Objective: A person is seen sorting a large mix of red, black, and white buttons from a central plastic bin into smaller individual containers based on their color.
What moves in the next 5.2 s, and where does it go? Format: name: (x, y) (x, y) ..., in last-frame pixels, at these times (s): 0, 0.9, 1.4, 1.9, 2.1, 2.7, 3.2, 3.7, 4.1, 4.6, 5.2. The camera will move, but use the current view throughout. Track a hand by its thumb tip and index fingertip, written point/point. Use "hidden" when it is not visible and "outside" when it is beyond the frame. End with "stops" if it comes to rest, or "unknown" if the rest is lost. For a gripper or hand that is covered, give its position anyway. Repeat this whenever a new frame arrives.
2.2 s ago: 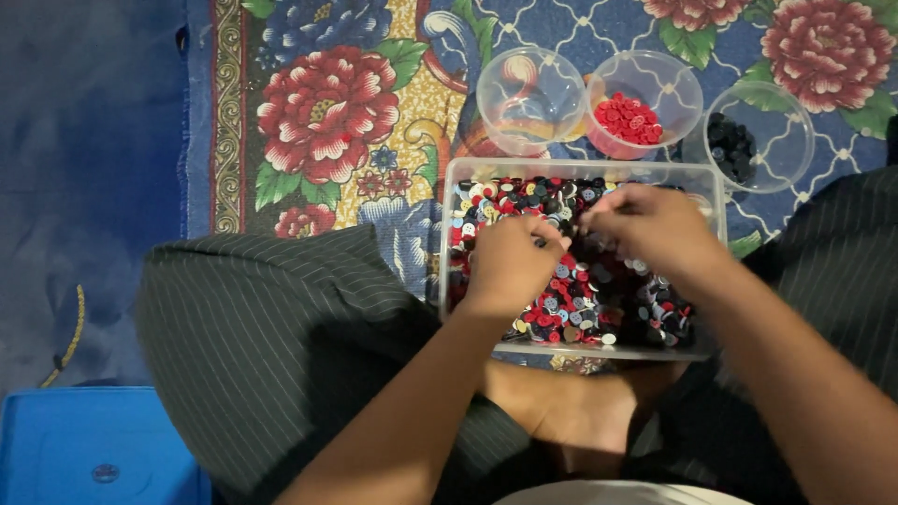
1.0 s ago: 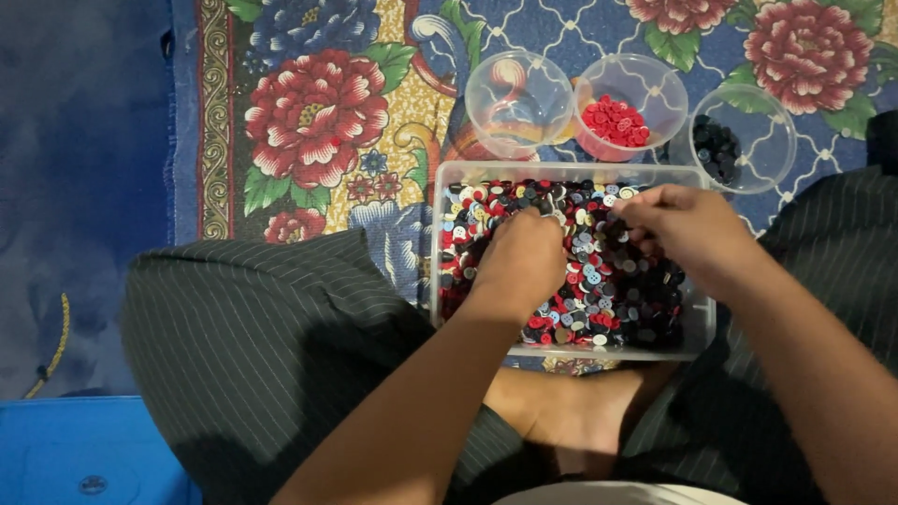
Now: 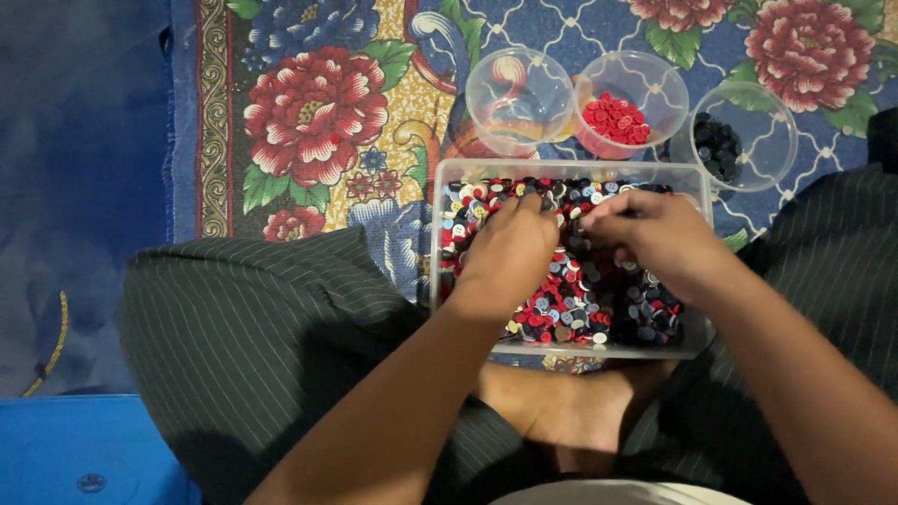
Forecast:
handful of black buttons: hidden hidden hidden hidden hidden (618, 220) (628, 216) (615, 203) (626, 226) (605, 201) (625, 224)
left hand: (529, 240)/(537, 234) (546, 256)/(537, 251) (538, 254)/(542, 246) (528, 229)/(523, 234) (527, 229)/(524, 232) (538, 198)/(523, 194) (533, 204)/(522, 209) (530, 237)/(540, 266) (543, 214)/(546, 246) (537, 218)/(544, 233) (557, 218)/(549, 238)
right hand: (590, 228)/(592, 220) (590, 223)/(585, 219) (571, 239)/(570, 232) (553, 214)/(549, 207) (540, 212)/(548, 199) (604, 203)/(616, 205) (619, 197)/(601, 188) (582, 223)/(592, 213) (607, 205)/(621, 201) (580, 214)/(588, 205) (605, 201)/(606, 202)

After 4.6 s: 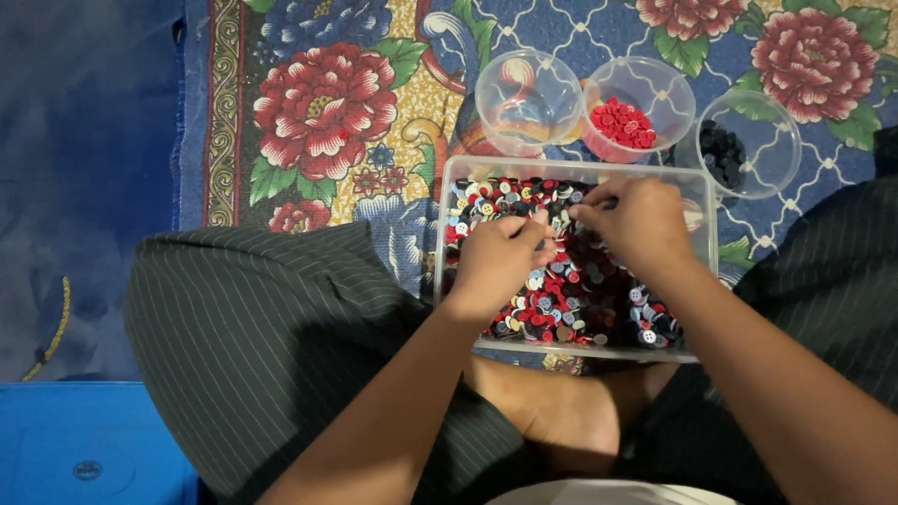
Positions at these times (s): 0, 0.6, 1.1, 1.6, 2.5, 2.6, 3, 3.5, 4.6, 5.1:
handful of black buttons: (608, 203) (628, 226) (628, 224) (629, 222) (648, 236) (660, 234) (681, 231) (640, 228) hidden (653, 237)
handful of black buttons: hidden (526, 231) hidden hidden (562, 228) (558, 229) (540, 234) (517, 240) (556, 232) (549, 231)
left hand: (542, 219)/(547, 234) (561, 219)/(553, 239) (549, 228)/(542, 250) (562, 231)/(561, 238) (580, 229)/(579, 235) (577, 230)/(581, 232) (557, 220)/(562, 217) (543, 245)/(551, 242) (572, 233)/(578, 239) (566, 218)/(548, 245)
right hand: (582, 216)/(591, 207) (609, 203)/(610, 204) (583, 219)/(589, 214) (609, 201)/(603, 200) (634, 215)/(630, 212) (646, 217)/(646, 211) (670, 211)/(649, 203) (606, 250)/(614, 237) (610, 236)/(618, 230) (642, 217)/(626, 214)

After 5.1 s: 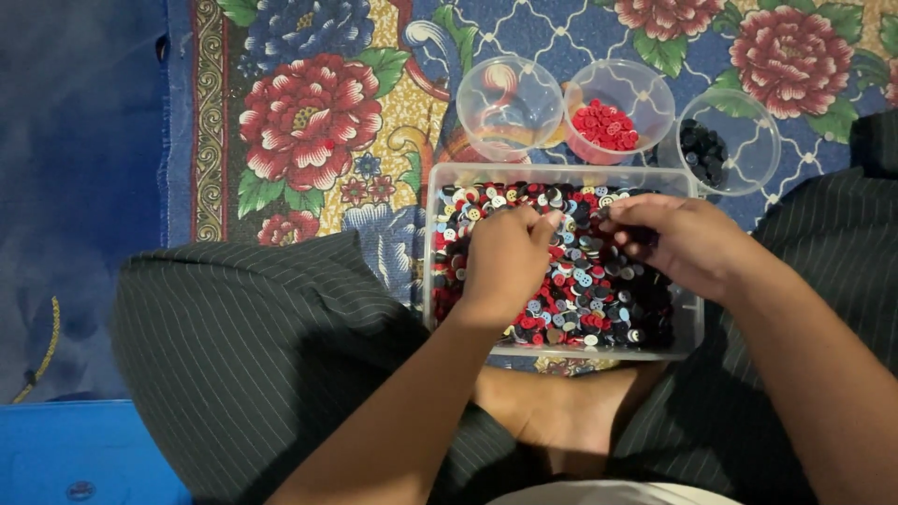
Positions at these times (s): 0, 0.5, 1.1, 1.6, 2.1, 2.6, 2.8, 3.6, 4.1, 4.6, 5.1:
handful of black buttons: (640, 236) (636, 232) (630, 224) (676, 204) (724, 182) (777, 159) (769, 140) hidden hidden hidden hidden
handful of black buttons: (537, 231) (529, 231) (529, 225) (529, 226) (550, 220) (677, 158) hidden hidden hidden hidden hidden
left hand: (553, 217)/(536, 245) (550, 220)/(553, 238) (546, 229)/(552, 225) (554, 229)/(557, 229) (574, 223)/(575, 225) (711, 154)/(699, 168) (734, 119)/(726, 137) (604, 223)/(595, 228) (543, 256)/(552, 231) (536, 252)/(546, 232) (541, 260)/(544, 244)
right hand: (628, 215)/(612, 213) (636, 181)/(618, 205) (614, 202)/(609, 208) (582, 217)/(603, 213) (612, 213)/(618, 211) (763, 133)/(760, 143) (772, 116)/(764, 118) (696, 199)/(675, 186) (692, 143)/(702, 135) (713, 130)/(723, 135) (639, 96)/(623, 72)

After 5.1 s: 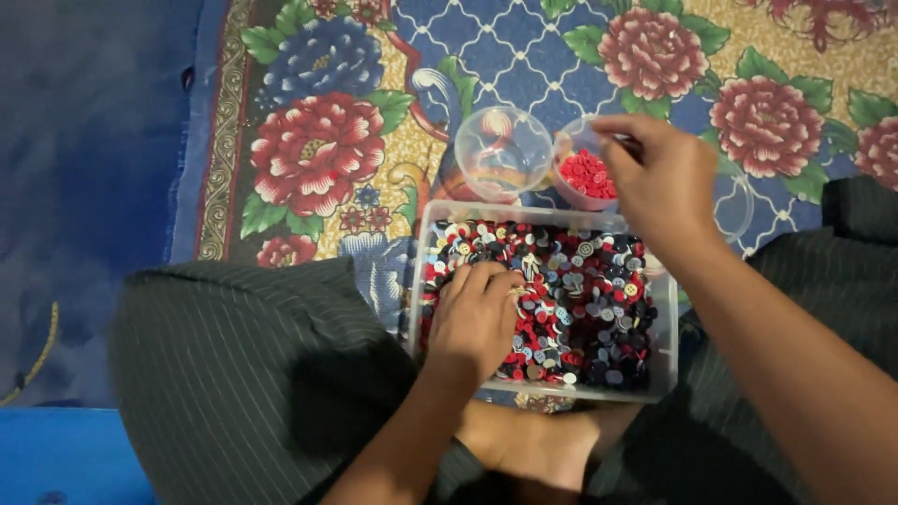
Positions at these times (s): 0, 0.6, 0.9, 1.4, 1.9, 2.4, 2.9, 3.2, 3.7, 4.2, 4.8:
left hand: (515, 300)/(519, 284) (527, 323)/(523, 293) (521, 297)/(519, 288) (506, 271)/(514, 262) (525, 314)/(488, 253) (537, 282)/(533, 267) (530, 297)/(535, 292) (537, 294)/(538, 286) (546, 298)/(543, 287) (544, 285)/(539, 273) (535, 289)/(536, 279)
right hand: (609, 151)/(594, 128) (582, 358)/(577, 294) (575, 299)/(568, 283) (594, 278)/(587, 255) (591, 325)/(604, 274) (577, 291)/(580, 266) (622, 291)/(606, 267) (618, 301)/(607, 268) (635, 301)/(623, 273) (621, 307)/(606, 288) (568, 304)/(570, 289)

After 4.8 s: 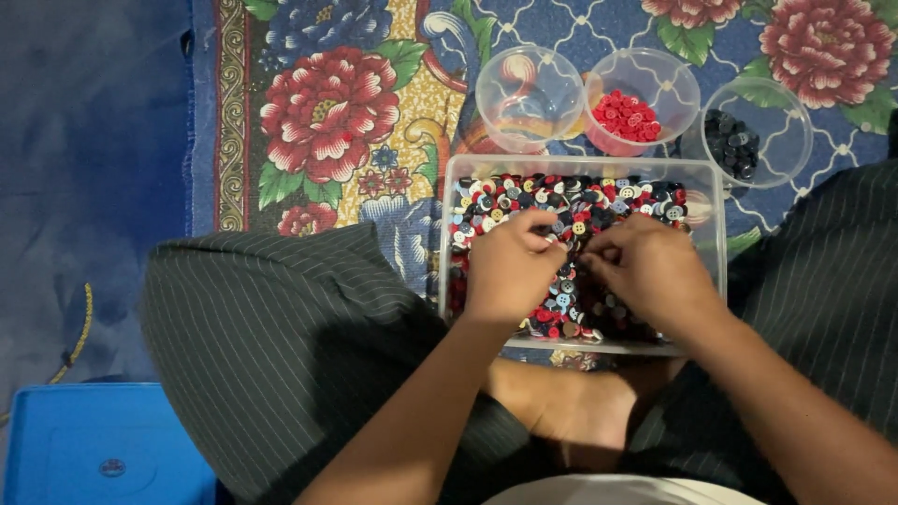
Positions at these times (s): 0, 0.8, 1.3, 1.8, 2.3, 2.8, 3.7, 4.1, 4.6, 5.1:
handful of red buttons: hidden hidden (534, 250) (537, 259) (540, 267) (520, 241) hidden hidden hidden hidden
handful of red buttons: hidden hidden hidden hidden hidden (625, 263) hidden hidden hidden (634, 239)
left hand: (558, 253)/(558, 242) (571, 228)/(562, 233) (552, 256)/(556, 261) (536, 287)/(543, 280) (550, 274)/(560, 275) (524, 249)/(538, 239) (542, 280)/(535, 280) (544, 272)/(531, 263) (524, 265)/(524, 271) (541, 277)/(528, 261)
right hand: (592, 267)/(594, 251) (597, 286)/(602, 276) (644, 256)/(637, 253) (646, 260)/(630, 254) (585, 313)/(609, 295) (640, 270)/(621, 269) (593, 263)/(606, 262) (620, 255)/(621, 255) (554, 282)/(565, 265) (618, 250)/(614, 247)

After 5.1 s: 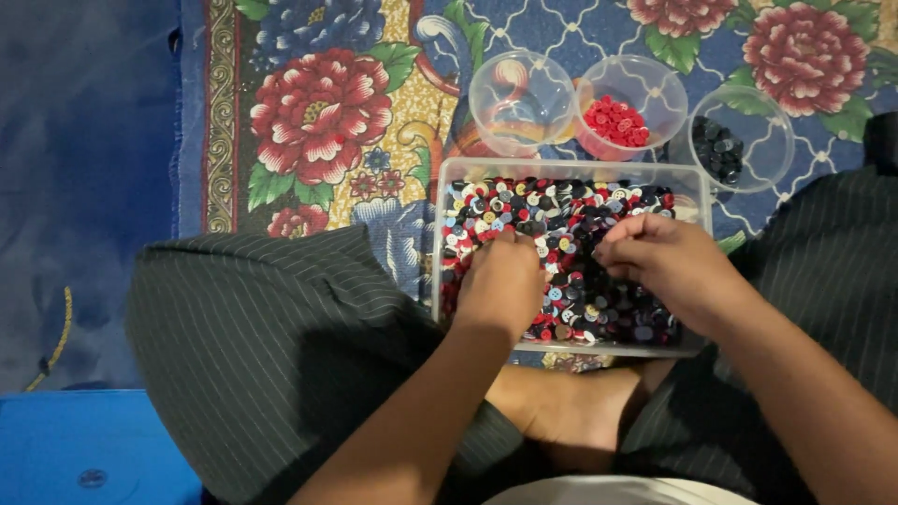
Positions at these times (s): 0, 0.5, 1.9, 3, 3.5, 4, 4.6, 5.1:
handful of red buttons: hidden (510, 264) (518, 263) hidden (509, 258) (513, 254) (517, 250) (540, 269)
handful of red buttons: (629, 238) (593, 263) hidden (617, 268) (593, 262) (593, 259) (593, 254) (609, 256)
left hand: (537, 276)/(523, 260) (538, 269)/(529, 269) (526, 273)/(533, 269) (539, 272)/(521, 259) (531, 253)/(529, 263) (532, 253)/(532, 244) (525, 250)/(531, 248) (542, 242)/(555, 249)
right hand: (613, 250)/(609, 246) (565, 281)/(566, 271) (604, 264)/(619, 298) (610, 257)/(601, 247) (573, 281)/(565, 274) (550, 299)/(552, 282) (605, 251)/(594, 252) (620, 245)/(612, 244)

